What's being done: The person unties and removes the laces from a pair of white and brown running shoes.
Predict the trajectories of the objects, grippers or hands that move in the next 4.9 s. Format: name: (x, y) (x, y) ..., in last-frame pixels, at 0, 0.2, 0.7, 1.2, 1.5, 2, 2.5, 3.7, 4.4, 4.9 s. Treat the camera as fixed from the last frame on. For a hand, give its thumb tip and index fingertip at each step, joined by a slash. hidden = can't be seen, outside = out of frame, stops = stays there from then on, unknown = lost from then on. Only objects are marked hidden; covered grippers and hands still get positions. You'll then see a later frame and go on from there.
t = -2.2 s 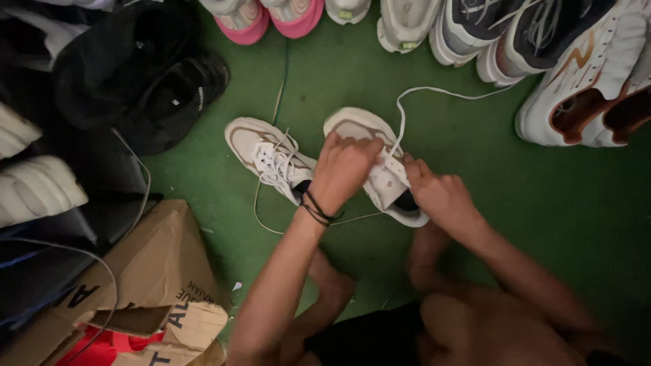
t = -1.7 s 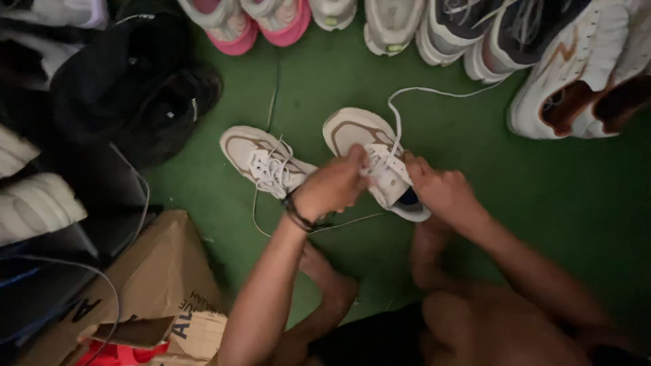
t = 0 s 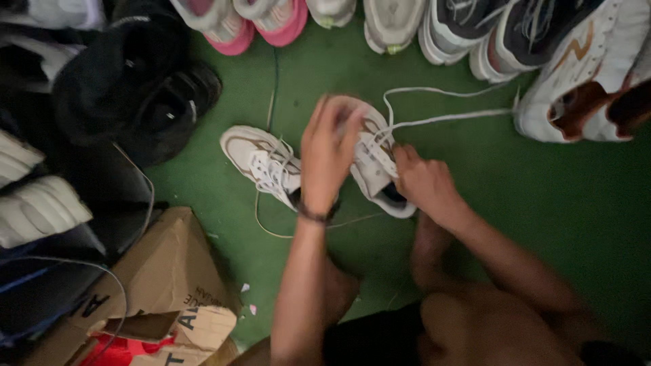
white and brown running shoe: (374, 161) (367, 158) (378, 152) (384, 145) (386, 166) (386, 160) (389, 154) (384, 157) (375, 171) (373, 184)
white shoelace: (417, 122) (405, 126) (396, 125) (401, 125) (405, 143) (412, 153) (387, 181) (373, 169) (397, 147) (389, 154)
left hand: (371, 125)/(373, 115) (360, 167)/(352, 164) (358, 161)/(357, 162) (368, 164)/(364, 163) (352, 177)/(356, 202) (347, 194)/(348, 214) (341, 278)/(329, 275) (326, 293)/(326, 275) (374, 162)/(369, 165) (361, 172)/(367, 168)
right hand: (405, 178)/(402, 165) (403, 177)/(403, 163) (410, 170)/(415, 164) (420, 171)/(420, 159) (425, 186)/(416, 162) (426, 185)/(416, 157) (426, 180)/(419, 153) (431, 183)/(421, 153) (418, 198)/(409, 172) (413, 201)/(406, 184)

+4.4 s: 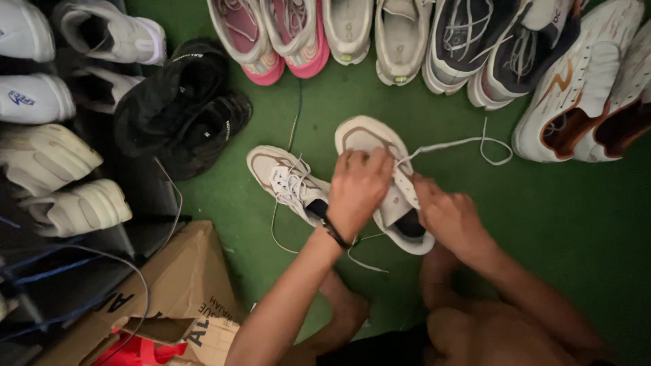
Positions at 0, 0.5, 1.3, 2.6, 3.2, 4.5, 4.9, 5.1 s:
white and brown running shoe: (387, 185) (385, 197) (381, 206) (386, 202) (379, 224) (468, 179) (380, 180) (380, 180)
white shoelace: (407, 159) (400, 166) (388, 186) (396, 157) (385, 185) (110, 212) (173, 185) (141, 209)
left hand: (386, 172)/(381, 174) (374, 182)/(380, 178) (333, 152)/(332, 145) (372, 122)/(397, 122) (429, 73)/(438, 35) (313, 257)/(309, 248) (190, 197)/(188, 159) (110, 234)/(185, 198)
right hand: (427, 210)/(418, 185) (423, 213)/(416, 198) (419, 222)/(409, 210) (426, 214)/(418, 206) (407, 240)/(409, 230) (502, 207)/(503, 198) (379, 210)/(379, 158) (256, 282)/(225, 211)

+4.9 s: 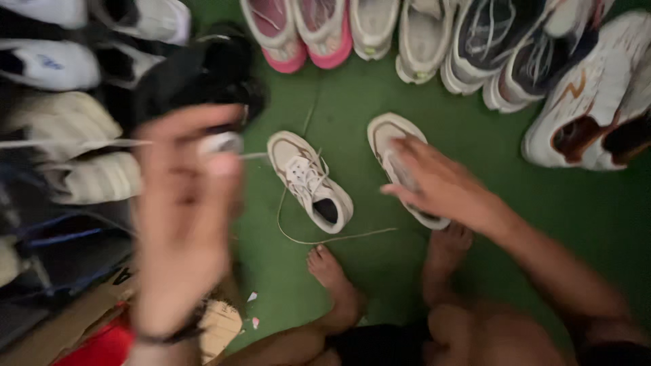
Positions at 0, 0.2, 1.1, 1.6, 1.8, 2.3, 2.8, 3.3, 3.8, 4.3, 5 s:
white and brown running shoe: (405, 168) (405, 168) (405, 168) (405, 168) (409, 164) (408, 162) (420, 157) (523, 220) (614, 207) stops
white and brown running shoe: (309, 182) (309, 182) (309, 182) (309, 182) (309, 182) (309, 182) (309, 182) (309, 182) (309, 180) (347, 186) (354, 152)
white shoelace: (209, 147) (212, 141) (411, 231) (469, 162) (535, 179) hidden hidden hidden hidden hidden hidden
pair of white and orange sneakers: (595, 107) (595, 107) (595, 107) (595, 107) (595, 107) (595, 107) (595, 107) (595, 107) (595, 107) (610, 100) (615, 75)
left hand: (225, 159)/(222, 125) (187, 158)/(247, 140) (383, 269)/(412, 184) (429, 204)/(433, 186) (431, 211)/(421, 181) (400, 182)/(403, 176) (409, 197)/(395, 166) (313, 196)/(303, 175) (317, 200)/(284, 178) (349, 205)/(326, 176) (352, 178)/(337, 155)
right hand: (390, 200)/(393, 150) (279, 250)/(254, 179) (368, 222)/(386, 242) (516, 150)/(474, 174) (544, 186)/(503, 203) (400, 184)/(407, 194) (432, 211)/(435, 210) (502, 276)/(512, 275) (560, 236)/(571, 247) (544, 166)/(621, 120) (550, 137)/(618, 118)

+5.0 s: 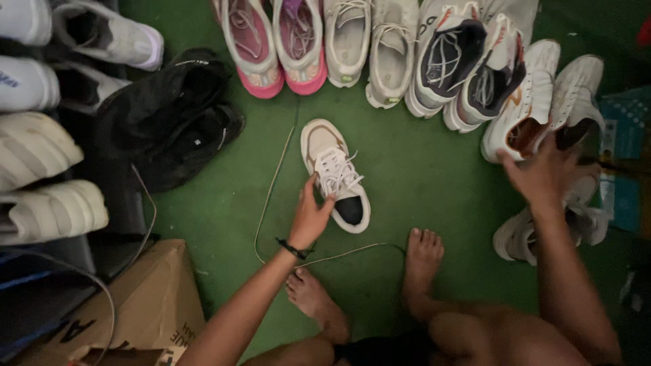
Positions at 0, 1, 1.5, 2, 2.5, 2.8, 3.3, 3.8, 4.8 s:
white and brown running shoe: (335, 175) (333, 172) (347, 175) (368, 162) (368, 162) (364, 164) (363, 166) (356, 180) (344, 208)
white shoelace: (337, 170) (338, 172) (351, 182) (356, 171) (356, 171) (356, 175) (369, 164) (371, 176) (343, 206)
left hand: (333, 200)/(315, 180) (337, 199)/(330, 200) (312, 208)/(315, 213) (284, 202)/(288, 212) (289, 200)/(294, 210) (270, 208)/(275, 211) (361, 185)/(362, 168) (375, 183)/(373, 170) (351, 225)/(351, 238)
right hand: (500, 156)/(546, 140) (355, 206)/(368, 203) (376, 203)/(382, 196) (485, 156)/(505, 151) (462, 163)/(471, 172) (384, 198)/(393, 190) (386, 202)/(391, 190) (387, 218)/(390, 205) (385, 239)/(376, 215)

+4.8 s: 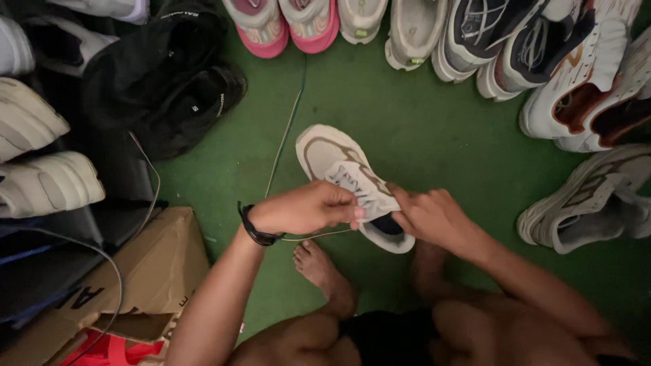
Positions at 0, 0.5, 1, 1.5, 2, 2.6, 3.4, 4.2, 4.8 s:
white and brown running shoe: (354, 186) (347, 182) (376, 153) (385, 154) (392, 150) (407, 141) (372, 149) (360, 156) (353, 150)
white shoelace: (351, 188) (364, 197) (393, 178) (383, 191) (381, 174) (398, 161) (375, 164) (369, 162) (365, 146)
left hand: (359, 210)/(359, 224) (444, 285)/(473, 292) (385, 215)/(379, 216) (330, 251)/(346, 240) (309, 196)/(308, 174) (319, 205)/(323, 209) (376, 182)/(368, 180) (362, 174)/(361, 189) (312, 150)/(328, 180)
right hand: (398, 220)/(390, 193) (396, 217)/(380, 192) (430, 204)/(424, 175) (439, 193)/(432, 170) (439, 195)/(436, 171) (448, 191)/(448, 167) (409, 192)/(405, 168) (396, 193)/(393, 168) (389, 192)/(386, 163)

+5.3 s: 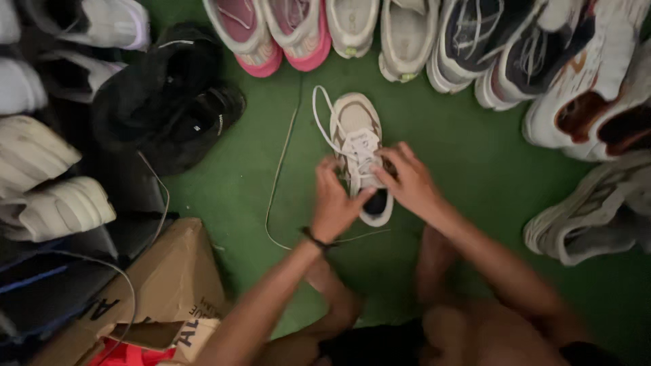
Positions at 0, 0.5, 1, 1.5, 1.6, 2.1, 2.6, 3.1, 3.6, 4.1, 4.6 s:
white and brown running shoe: (362, 159) (369, 160) (372, 157) (375, 164) (374, 167) (375, 170) (383, 155) (382, 160) (390, 167) stops
white shoelace: (354, 150) (363, 141) (380, 128) (378, 155) (379, 157) (375, 161) (385, 159) (388, 164) (397, 171) (379, 176) (388, 168)
left hand: (374, 195)/(341, 168) (364, 196)/(361, 175) (371, 203)/(364, 175) (378, 187)/(374, 183) (371, 184)/(372, 184) (355, 168)/(372, 180) (373, 183)/(375, 172) (366, 179)/(370, 184) (353, 193)/(366, 204) (319, 180)/(317, 181) (355, 192)/(359, 186)
right hand: (379, 175)/(380, 163) (405, 157)/(401, 158) (496, 122)/(507, 97) (397, 205)/(406, 184) (399, 205)/(404, 184) (414, 204)/(407, 181) (425, 202)/(418, 171) (431, 202)/(421, 169) (444, 199)/(429, 172) (445, 201)/(433, 179) (441, 206)/(430, 184)

